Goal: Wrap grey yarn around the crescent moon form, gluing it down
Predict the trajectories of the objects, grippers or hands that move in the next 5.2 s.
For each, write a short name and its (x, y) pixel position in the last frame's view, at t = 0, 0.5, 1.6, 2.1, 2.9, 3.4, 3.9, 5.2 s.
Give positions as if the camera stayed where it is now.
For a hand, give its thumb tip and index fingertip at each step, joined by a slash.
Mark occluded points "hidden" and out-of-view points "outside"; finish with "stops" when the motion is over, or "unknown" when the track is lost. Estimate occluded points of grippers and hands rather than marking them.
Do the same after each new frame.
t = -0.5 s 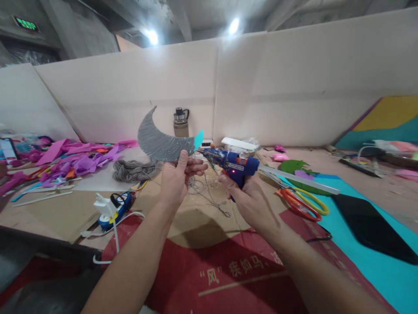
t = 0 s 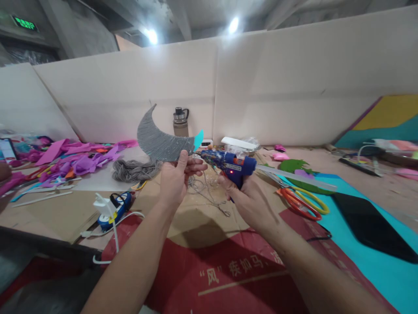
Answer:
grey yarn-wrapped crescent moon: (160, 146) (162, 146) (165, 148) (164, 152) (169, 155) (169, 152) (166, 154) (192, 162)
blue hot glue gun: hidden (236, 163) (242, 163) (232, 178) (227, 177) (223, 176) stops
left hand: (189, 148)/(192, 159) (190, 148)/(193, 160) (188, 149)/(192, 157) (177, 153)/(194, 156) (195, 153)/(199, 159) (199, 155)/(201, 162) (197, 154)/(199, 163) (208, 168)/(207, 166)

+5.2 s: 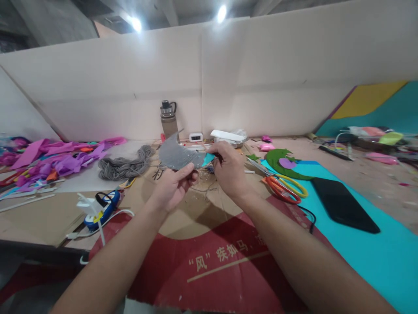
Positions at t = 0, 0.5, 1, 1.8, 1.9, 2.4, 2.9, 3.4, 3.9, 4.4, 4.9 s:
grey yarn-wrapped crescent moon: (176, 156) (169, 150) (168, 145) (172, 144) (172, 144) (176, 148) (184, 151) (181, 149) stops
left hand: (193, 162)/(192, 160) (193, 158)/(188, 146) (198, 154)/(194, 153) (208, 151)/(203, 149) (208, 152)/(203, 149) (210, 154)/(206, 151) (213, 152)/(211, 153) (213, 153)/(210, 155) (211, 155)/(205, 154) (205, 151)/(206, 152) (203, 149)/(206, 151)
right hand: (218, 158)/(207, 155) (215, 152)/(204, 148) (208, 155)/(203, 157) (212, 147)/(216, 150) (211, 147)/(216, 149) (212, 146)/(218, 150) (214, 149)/(221, 152) (212, 150)/(219, 153) (211, 150)/(218, 152) (209, 149)/(214, 152) (210, 153)/(209, 148)

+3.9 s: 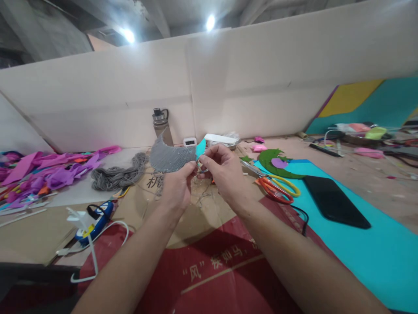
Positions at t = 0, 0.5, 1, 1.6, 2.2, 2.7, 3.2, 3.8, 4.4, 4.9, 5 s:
grey yarn-wrapped crescent moon: (168, 158) (171, 159) (168, 158) (166, 157) (166, 159) (168, 159) (156, 155) (160, 155) (166, 160) stops
left hand: (199, 161)/(193, 161) (194, 158)/(195, 159) (191, 156)/(194, 158) (191, 154)/(192, 154) (189, 155)/(192, 154) (187, 157)/(189, 158) (193, 156)/(190, 155) (195, 157)/(192, 157) (189, 157)/(188, 157) stops
right hand: (199, 157)/(206, 159) (197, 156)/(203, 159) (198, 159)/(197, 155) (198, 160)/(199, 162) (199, 161)/(197, 161) (199, 160)/(198, 163) (199, 160)/(197, 162) (202, 157)/(201, 160) (202, 157)/(198, 155) (201, 159)/(196, 160) (201, 159)/(196, 157)

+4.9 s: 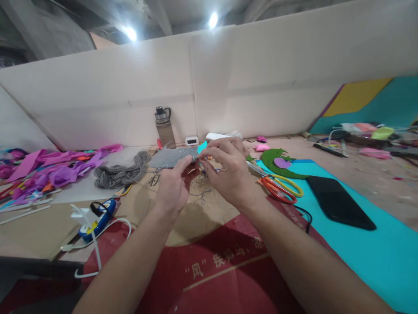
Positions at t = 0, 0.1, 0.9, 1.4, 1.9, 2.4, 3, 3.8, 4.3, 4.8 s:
grey yarn-wrapped crescent moon: (168, 158) (168, 158) (165, 156) (163, 153) (164, 154) (165, 151) (182, 159) (183, 164) (184, 174) (170, 140)
left hand: (192, 155)/(191, 157) (193, 155)/(191, 157) (198, 160)/(191, 157) (194, 161)/(186, 161) (194, 167)/(186, 165) (195, 175)/(190, 166) (198, 177)/(194, 170) (193, 179)/(188, 174) (191, 185)/(181, 181) (188, 175)/(188, 166)
right hand: (204, 157)/(199, 158) (204, 158)/(198, 156) (203, 161)/(198, 164) (197, 160)/(205, 151) (202, 159)/(201, 162) (202, 164)/(198, 157) (201, 170)/(208, 175) (200, 172)/(204, 176) (198, 179)/(203, 182) (196, 171)/(197, 173)

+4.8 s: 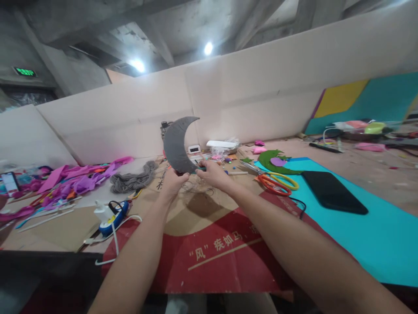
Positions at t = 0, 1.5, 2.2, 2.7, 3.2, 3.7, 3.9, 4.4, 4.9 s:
grey yarn-wrapped crescent moon: (174, 146) (172, 147) (172, 148) (174, 148) (183, 167) (176, 151) (177, 156) (177, 152) (185, 162)
right hand: (197, 171)/(198, 173) (197, 171)/(196, 173) (197, 171)/(197, 172) (197, 171)/(199, 172) (193, 173)/(195, 170) (195, 171)/(190, 165) (197, 171)/(189, 165) (196, 171)/(193, 164) (197, 171)/(193, 166)

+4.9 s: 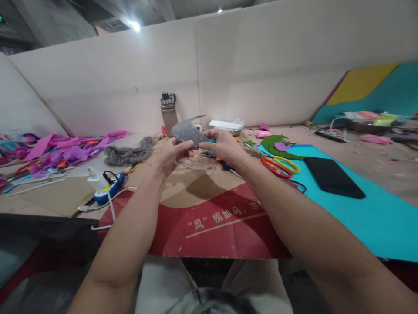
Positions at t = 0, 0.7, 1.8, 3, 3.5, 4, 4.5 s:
grey yarn-wrapped crescent moon: (187, 133) (166, 125) (144, 117) (145, 121) stops
blue hot glue gun: (225, 165) (225, 165) (221, 152) (213, 126) stops
left hand: (194, 144)/(194, 143) (187, 141)/(182, 140) (179, 134)/(173, 134) stops
right hand: (199, 145)/(195, 140) (197, 143)/(200, 149) (222, 153)/(225, 152) (213, 142)/(212, 126) (213, 142)/(211, 124) (213, 141)/(212, 126) (214, 140)/(214, 128)

